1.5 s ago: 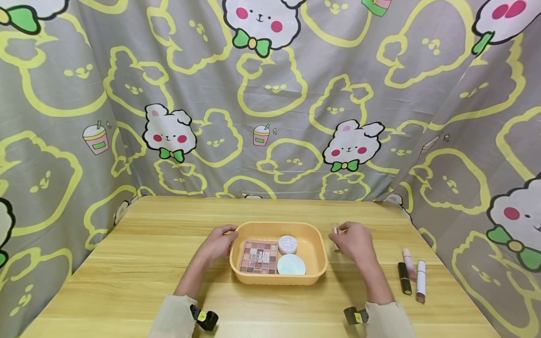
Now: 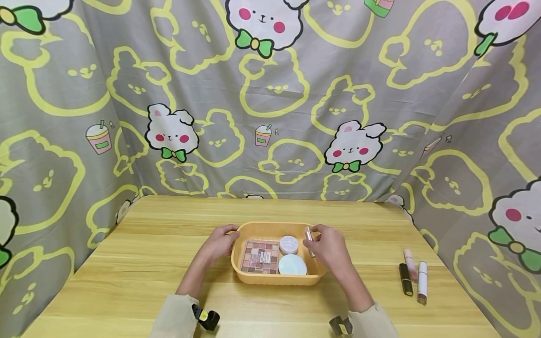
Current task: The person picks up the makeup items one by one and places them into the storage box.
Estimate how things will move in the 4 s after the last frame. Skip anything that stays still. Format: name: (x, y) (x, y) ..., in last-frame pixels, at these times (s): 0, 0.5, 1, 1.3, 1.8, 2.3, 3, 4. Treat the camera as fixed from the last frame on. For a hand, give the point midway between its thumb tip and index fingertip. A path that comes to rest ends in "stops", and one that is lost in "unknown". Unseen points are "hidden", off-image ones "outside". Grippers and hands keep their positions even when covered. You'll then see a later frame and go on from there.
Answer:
right hand: (309, 239) (306, 240) (306, 241) (304, 243) (302, 242) (304, 240) (305, 243) (306, 255)

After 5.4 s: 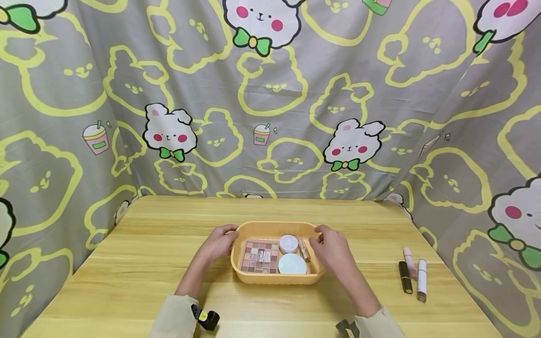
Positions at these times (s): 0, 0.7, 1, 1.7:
right hand: (315, 237) (337, 233) (344, 234) (374, 236)

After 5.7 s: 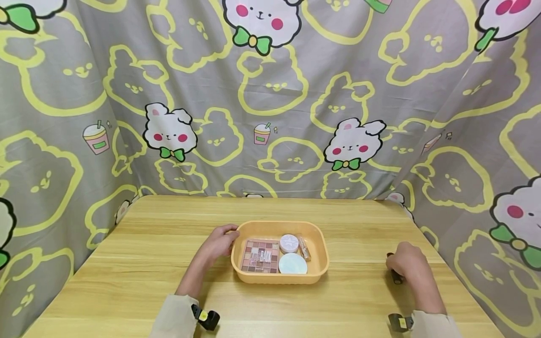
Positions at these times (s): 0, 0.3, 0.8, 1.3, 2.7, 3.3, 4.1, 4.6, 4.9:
black lipstick tube: (394, 269) (392, 266) (390, 262) (382, 258) (354, 250) (343, 246) (329, 238) (320, 241) (317, 243)
right hand: (398, 266) (396, 265) (393, 263) (385, 258) (356, 245) (346, 241) (331, 231) (320, 233) (317, 235)

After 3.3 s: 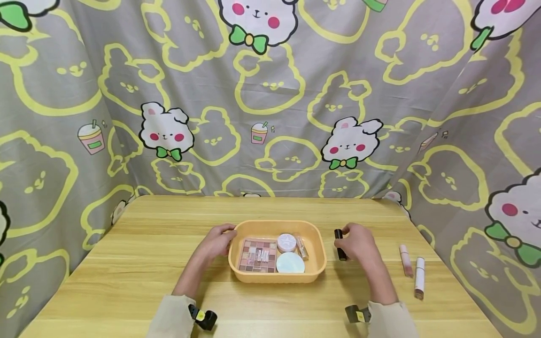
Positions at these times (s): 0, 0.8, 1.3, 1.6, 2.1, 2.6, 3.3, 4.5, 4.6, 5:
black lipstick tube: (341, 245) (327, 237) (318, 240) (314, 242) (312, 245) (310, 247) (308, 253) hidden hidden hidden
right hand: (343, 240) (328, 230) (317, 232) (314, 234) (311, 238) (308, 240) (303, 246) (305, 251) stops

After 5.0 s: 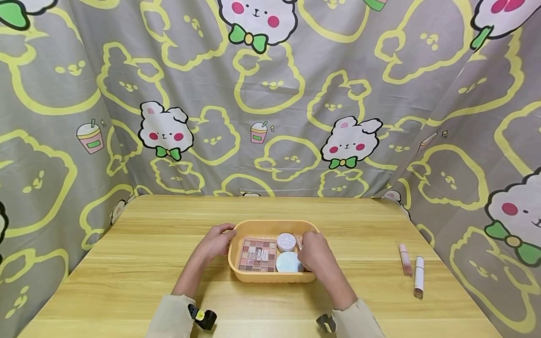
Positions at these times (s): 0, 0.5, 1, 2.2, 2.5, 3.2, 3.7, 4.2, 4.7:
right hand: (305, 254) (301, 253) (300, 246) (298, 246) (300, 242) (306, 232) (310, 229) (318, 228) (330, 224)

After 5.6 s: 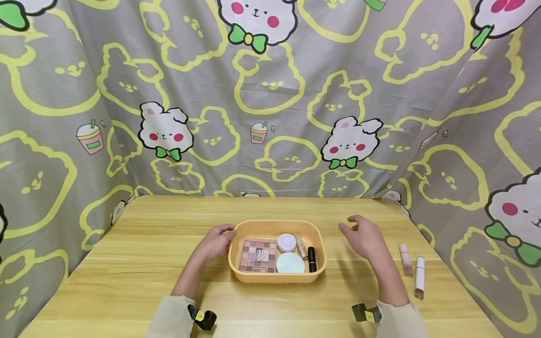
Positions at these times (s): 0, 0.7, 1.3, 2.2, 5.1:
right hand: (346, 223) (359, 226) (372, 227) (393, 232) unknown

